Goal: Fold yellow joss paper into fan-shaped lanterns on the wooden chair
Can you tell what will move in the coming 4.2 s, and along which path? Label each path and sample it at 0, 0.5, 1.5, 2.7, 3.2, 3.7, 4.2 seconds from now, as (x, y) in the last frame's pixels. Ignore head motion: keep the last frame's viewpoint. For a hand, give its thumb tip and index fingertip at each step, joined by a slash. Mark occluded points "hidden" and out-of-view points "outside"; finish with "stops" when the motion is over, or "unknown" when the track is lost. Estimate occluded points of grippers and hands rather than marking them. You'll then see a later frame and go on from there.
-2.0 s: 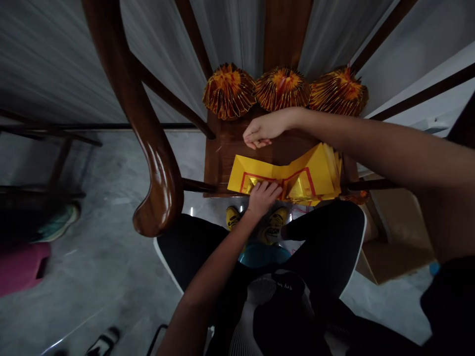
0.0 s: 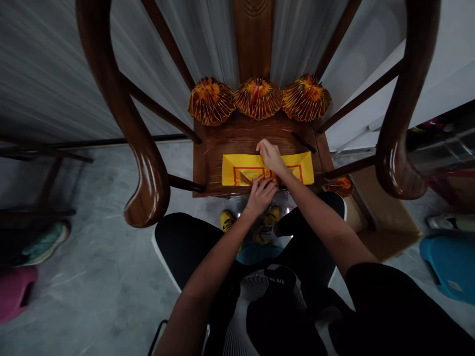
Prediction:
thin red string: (264, 166) (259, 157) (257, 151) (254, 151) (259, 150) (259, 158) (265, 165)
left hand: (273, 190)/(277, 191) (264, 190)/(272, 188) (264, 193)/(273, 180) (268, 203)/(274, 188) (268, 202)/(273, 197) (268, 200)/(272, 200) (271, 199)/(272, 198)
right hand: (258, 144)/(258, 151) (271, 123)/(266, 137) (254, 133)/(254, 134) (250, 129)/(254, 131) (259, 124)/(264, 127) (261, 137)/(263, 137) (272, 172)/(274, 171)

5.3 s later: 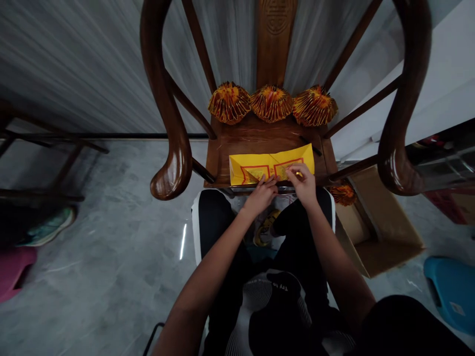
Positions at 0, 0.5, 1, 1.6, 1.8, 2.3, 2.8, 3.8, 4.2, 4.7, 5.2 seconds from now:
thin red string: (278, 163) (272, 176) (272, 179) (275, 185) (274, 186) (275, 186) (276, 187) (282, 190) (280, 190) (280, 189) (274, 179)
left hand: (277, 194)/(278, 196) (270, 193)/(273, 195) (265, 193)/(273, 195) (269, 192)/(276, 194) (270, 191)/(276, 191) (273, 189)/(276, 190) (274, 187)/(277, 188) (277, 179)/(279, 179) (270, 185)/(282, 183) (274, 184)/(280, 183) (273, 177)/(275, 174)
right hand: (286, 171)/(287, 173) (277, 189)/(274, 190) (280, 191)/(276, 191) (281, 192)/(278, 192) (279, 195)/(274, 195) (276, 196)/(272, 197) (274, 198)/(270, 200) (279, 200)/(276, 202) (273, 198)/(270, 200) (281, 194)/(281, 186) (290, 186)/(273, 173)

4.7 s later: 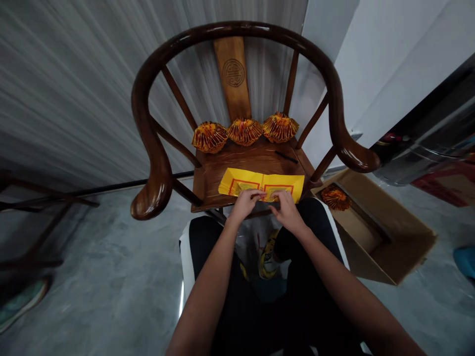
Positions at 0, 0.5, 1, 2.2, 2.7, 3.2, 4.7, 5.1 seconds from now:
stack of folded yellow joss paper: (262, 186) (253, 182) (249, 177) (249, 173) (255, 174) stops
thin red string: (264, 197) (256, 188) stops
left hand: (261, 197)/(267, 195) (259, 191)/(261, 188) (250, 208)/(262, 201) (248, 197)/(243, 173) (251, 197)/(257, 193) (260, 199)/(262, 194) (263, 197)/(262, 195) (261, 194)/(261, 195)
right hand: (270, 205)/(268, 197) (278, 198)/(260, 188) (265, 183)/(260, 183) (272, 187)/(262, 178) (272, 186)/(266, 188) (271, 196)/(266, 198) (267, 198)/(267, 201) (266, 198)/(267, 202)

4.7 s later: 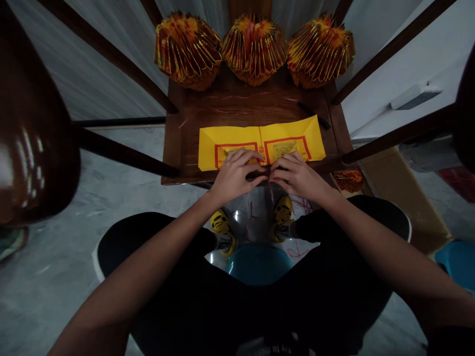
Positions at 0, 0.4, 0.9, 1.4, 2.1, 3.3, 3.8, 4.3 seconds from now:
left hand: (266, 177)/(264, 172) (263, 171)/(263, 171) (262, 172)/(265, 170) (263, 167)/(264, 169) (266, 166)/(263, 169) (271, 165)/(263, 165) (268, 165)/(264, 163) (261, 168)/(266, 166)

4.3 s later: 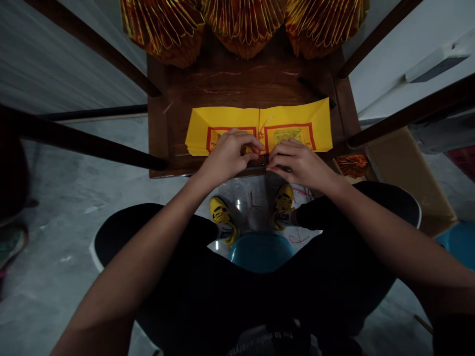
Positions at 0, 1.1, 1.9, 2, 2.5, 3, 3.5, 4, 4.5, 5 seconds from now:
thin red string: (263, 156) (263, 156) (262, 158) (262, 158) (260, 142) (260, 143) (260, 139) (258, 138) (258, 130) (259, 129)
left hand: (257, 156)/(263, 154) (262, 162)/(261, 156) (256, 159)/(261, 149) (257, 159)/(262, 148) (266, 160)/(261, 133) (262, 160)/(263, 141) (252, 143)/(261, 143) (248, 136)/(254, 140) (251, 128)/(255, 123) (253, 132)/(254, 135)

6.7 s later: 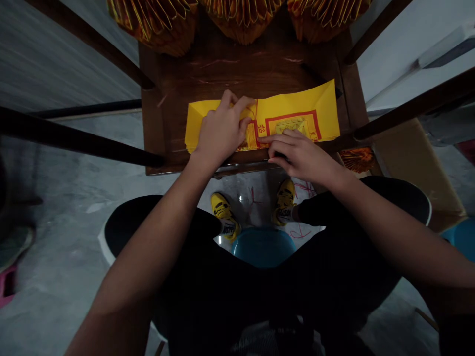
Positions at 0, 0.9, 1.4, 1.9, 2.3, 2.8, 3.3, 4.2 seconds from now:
thin red string: (256, 121) (254, 123) (255, 126) (251, 147) (253, 161) (252, 153) (261, 151) (257, 155)
left hand: (252, 117)/(254, 107) (235, 128)/(243, 119) (246, 110)/(249, 113) (230, 162)/(234, 170) (222, 184)/(229, 189) (216, 184)/(224, 189) (242, 187)/(245, 195) (248, 184)/(249, 189)
right hand: (271, 160)/(269, 164) (268, 159)/(270, 164) (268, 159)/(270, 164) (263, 159)/(262, 163) (273, 149)/(274, 156) (274, 134)/(275, 138) (271, 130)/(273, 132) (269, 132)/(271, 134)

